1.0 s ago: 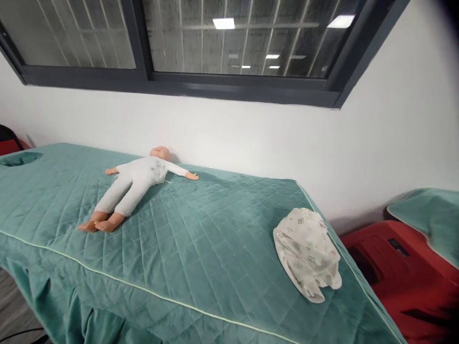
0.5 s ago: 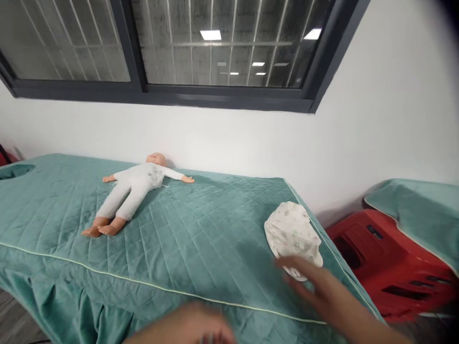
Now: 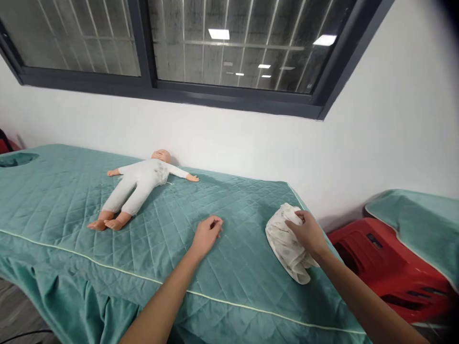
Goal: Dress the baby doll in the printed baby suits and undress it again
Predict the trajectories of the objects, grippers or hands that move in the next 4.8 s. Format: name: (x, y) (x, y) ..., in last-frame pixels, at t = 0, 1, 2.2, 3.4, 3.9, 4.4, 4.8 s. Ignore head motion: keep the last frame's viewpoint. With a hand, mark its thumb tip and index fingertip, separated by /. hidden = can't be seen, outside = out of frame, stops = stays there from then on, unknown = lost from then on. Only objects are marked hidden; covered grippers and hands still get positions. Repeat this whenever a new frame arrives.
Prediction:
white printed baby wrap top: (288, 243) (217, 219) (217, 233) (229, 229) (230, 231) (216, 209) (225, 191)
white printed baby pants: hidden hidden (222, 202) (295, 227) (298, 232) stops
right hand: (286, 220)/(292, 214) (203, 231)/(196, 219) (229, 209)/(231, 200) (294, 235)/(299, 226) (272, 217)/(273, 202) (242, 180)/(237, 181) (276, 175)/(264, 172)

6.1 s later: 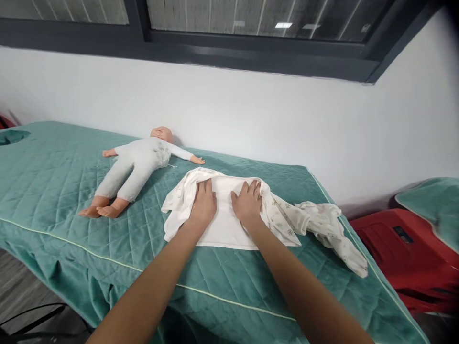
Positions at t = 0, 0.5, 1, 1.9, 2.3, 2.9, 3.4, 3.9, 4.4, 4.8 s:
white printed baby wrap top: (224, 211) (230, 198) (229, 194) (230, 195) (227, 195) (216, 192) (225, 196) (228, 195) stops
left hand: (214, 192)/(212, 176) (219, 178)/(213, 166) (220, 174)/(212, 167) (220, 181)/(211, 174) (222, 189)/(214, 180) (176, 191)/(179, 181) (175, 167)/(176, 167) (175, 162)/(175, 159) (189, 172)/(192, 170) (191, 177)/(188, 179)
right hand: (236, 192)/(247, 183) (241, 181)/(252, 176) (242, 178)/(252, 170) (237, 183)/(241, 176) (230, 187)/(233, 178) (220, 198)/(221, 186) (205, 173)/(199, 167) (205, 175)/(200, 169) (209, 171)/(205, 169) (219, 171)/(217, 168)

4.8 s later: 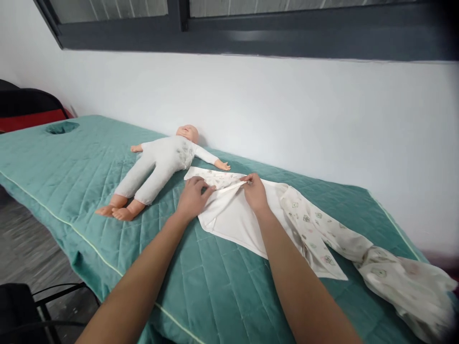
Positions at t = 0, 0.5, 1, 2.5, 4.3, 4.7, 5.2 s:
left hand: (213, 187)/(210, 189) (242, 228)/(242, 227) (245, 231)/(248, 229) (229, 220)/(229, 217) (226, 213)/(225, 216) (226, 215)/(226, 215) (253, 205)/(247, 192)
right hand: (247, 184)/(244, 180) (264, 187)/(254, 183) (252, 189)/(254, 185) (239, 222)/(242, 204) (342, 207)/(338, 198) (268, 215)/(273, 200) (264, 200)/(278, 192)

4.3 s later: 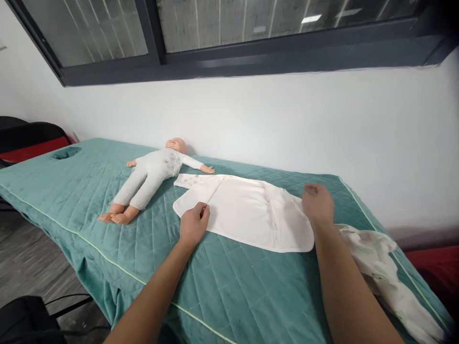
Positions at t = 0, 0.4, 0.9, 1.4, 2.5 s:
left hand: (206, 207)/(207, 210) (207, 208)/(208, 210) (231, 199)/(228, 189) (230, 184)/(223, 175) (230, 189)/(222, 181)
right hand: (303, 191)/(302, 184) (244, 205)/(249, 193) (242, 194)/(254, 186) (248, 189)/(263, 180) (248, 191)/(260, 185)

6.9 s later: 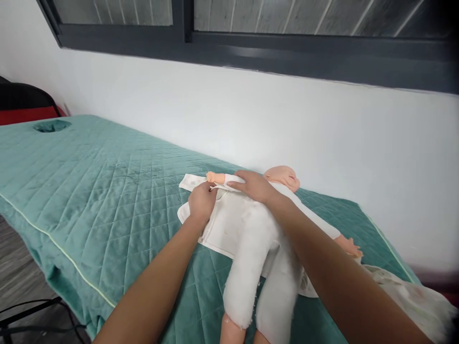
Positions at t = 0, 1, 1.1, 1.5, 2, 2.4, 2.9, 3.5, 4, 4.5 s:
white printed baby wrap top: (237, 225) (240, 228) (237, 228) (240, 227) (246, 233) (254, 237) (283, 241) (290, 253) (287, 251) (276, 243)
baby doll with white cloth body: (267, 218) (269, 221) (268, 220) (269, 219) (268, 220) (269, 217) (257, 209) (252, 210) (254, 209) (249, 207)
left hand: (214, 187)/(215, 189) (217, 188)/(219, 191) (221, 190)/(222, 193) (218, 185)/(219, 188) (215, 190)/(210, 191) (227, 187)/(223, 186) (257, 171)/(249, 184) (272, 232)/(275, 220) (265, 216)/(265, 220) (318, 221)/(320, 218)
right hand: (229, 181)/(233, 181) (225, 190)/(234, 188) (224, 189)/(233, 187) (230, 187)/(235, 180) (307, 213)/(307, 214) (305, 212)/(309, 212) (290, 205)/(288, 198) (281, 212)/(282, 200) (281, 212)/(282, 200) unknown

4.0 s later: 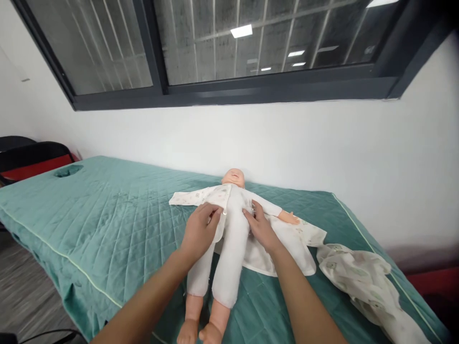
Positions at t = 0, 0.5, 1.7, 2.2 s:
white printed baby wrap top: (251, 239) (251, 237) (263, 238) (260, 230)
left hand: (221, 210)/(225, 214) (281, 212)/(286, 210) (270, 217)/(273, 214) (270, 217)/(269, 214)

